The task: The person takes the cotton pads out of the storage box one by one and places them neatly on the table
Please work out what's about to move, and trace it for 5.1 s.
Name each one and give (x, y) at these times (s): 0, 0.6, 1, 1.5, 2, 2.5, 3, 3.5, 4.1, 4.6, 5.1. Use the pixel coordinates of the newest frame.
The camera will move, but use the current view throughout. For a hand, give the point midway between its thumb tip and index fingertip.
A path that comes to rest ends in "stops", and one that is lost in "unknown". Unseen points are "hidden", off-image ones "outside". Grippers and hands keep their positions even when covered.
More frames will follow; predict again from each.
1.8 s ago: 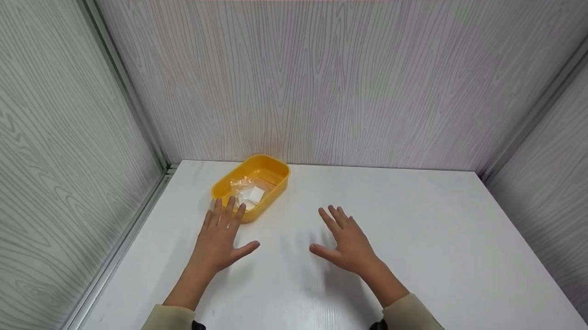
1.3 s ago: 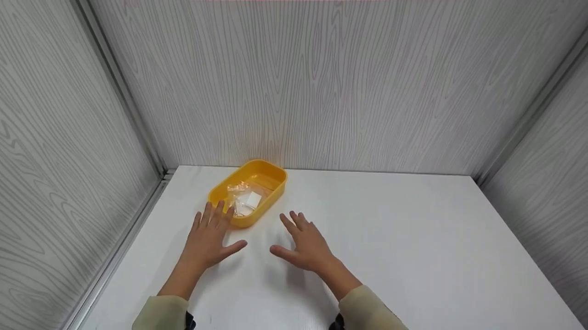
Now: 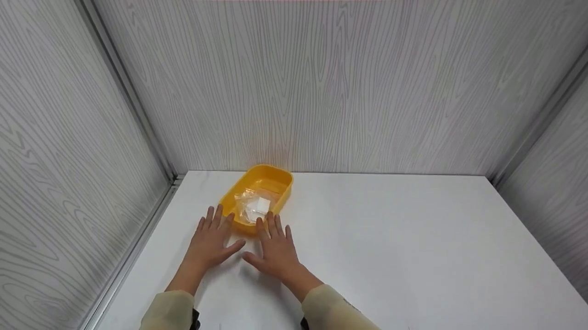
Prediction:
yellow plastic storage box: (257, 198) (256, 203) (263, 206) (276, 210) (284, 213) (292, 217) (294, 217) (296, 220) (294, 221) (297, 226) (297, 228)
left hand: (236, 224) (237, 223) (241, 227) (258, 233) (269, 236) (276, 237) (277, 238) (275, 229) (268, 231) (272, 232) (274, 235)

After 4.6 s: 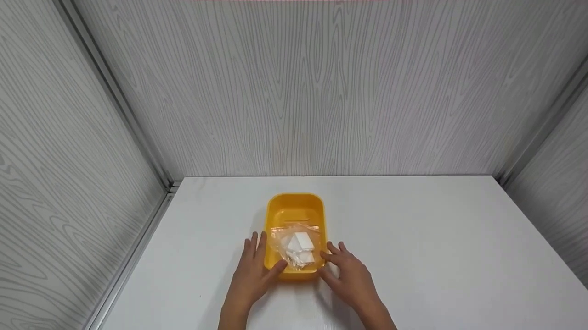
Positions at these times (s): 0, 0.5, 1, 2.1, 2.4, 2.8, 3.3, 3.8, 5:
cotton pad in clear zip bag: (302, 240) (302, 240) (302, 240) (302, 240) (302, 240) (302, 240) (301, 240) (299, 240) (286, 243)
right hand: (315, 255) (320, 252) (319, 254) (322, 236) (326, 231) (318, 231) (319, 232) (318, 231) (298, 226)

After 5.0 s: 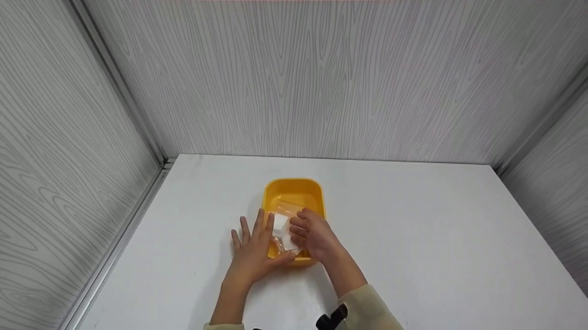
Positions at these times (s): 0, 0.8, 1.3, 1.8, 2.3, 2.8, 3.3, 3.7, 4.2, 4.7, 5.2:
cotton pad in clear zip bag: (286, 222) (289, 214) (331, 212) (363, 216) (366, 218) (362, 223) (359, 227) (355, 231) (351, 236) stops
right hand: (295, 207) (293, 202) (335, 207) (367, 212) (369, 213) (366, 218) (363, 220) (358, 222) (354, 228) (358, 226) (365, 226)

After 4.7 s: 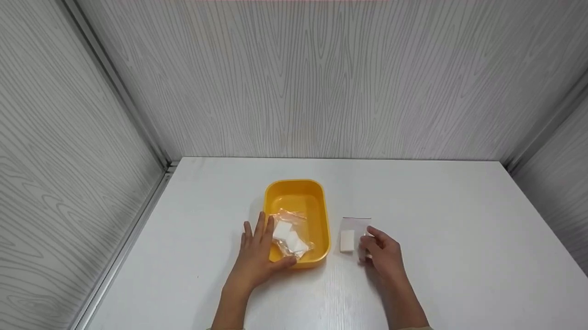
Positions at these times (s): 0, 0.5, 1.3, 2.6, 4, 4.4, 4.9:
right hand: (361, 227) (369, 227) (370, 225) (309, 215) (301, 211) stops

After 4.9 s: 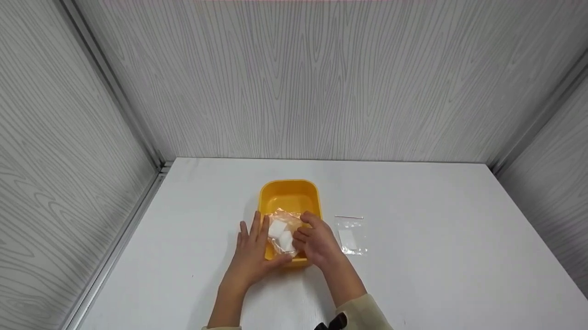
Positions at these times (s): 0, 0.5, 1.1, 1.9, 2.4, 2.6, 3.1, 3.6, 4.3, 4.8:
cotton pad in clear zip bag: (280, 228) (281, 227) (280, 226) (281, 222) (331, 214) (351, 216) (375, 214) (386, 216) (390, 229) (391, 234)
right hand: (299, 210) (297, 209) (284, 214) (285, 209) (330, 207) (352, 212) (376, 212) (384, 214) (390, 221) (393, 225)

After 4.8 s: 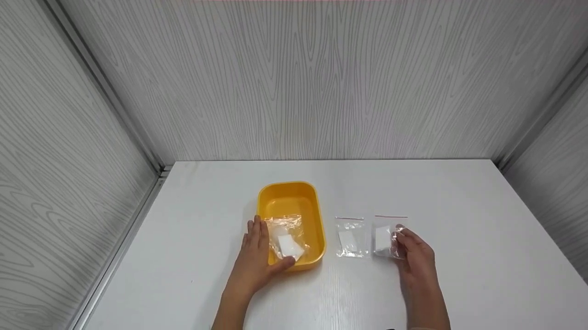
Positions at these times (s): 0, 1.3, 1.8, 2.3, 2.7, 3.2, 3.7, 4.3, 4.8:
right hand: (394, 226) (396, 226) (402, 226) (407, 227) (408, 227) (400, 221) (357, 221) (326, 223) (309, 216)

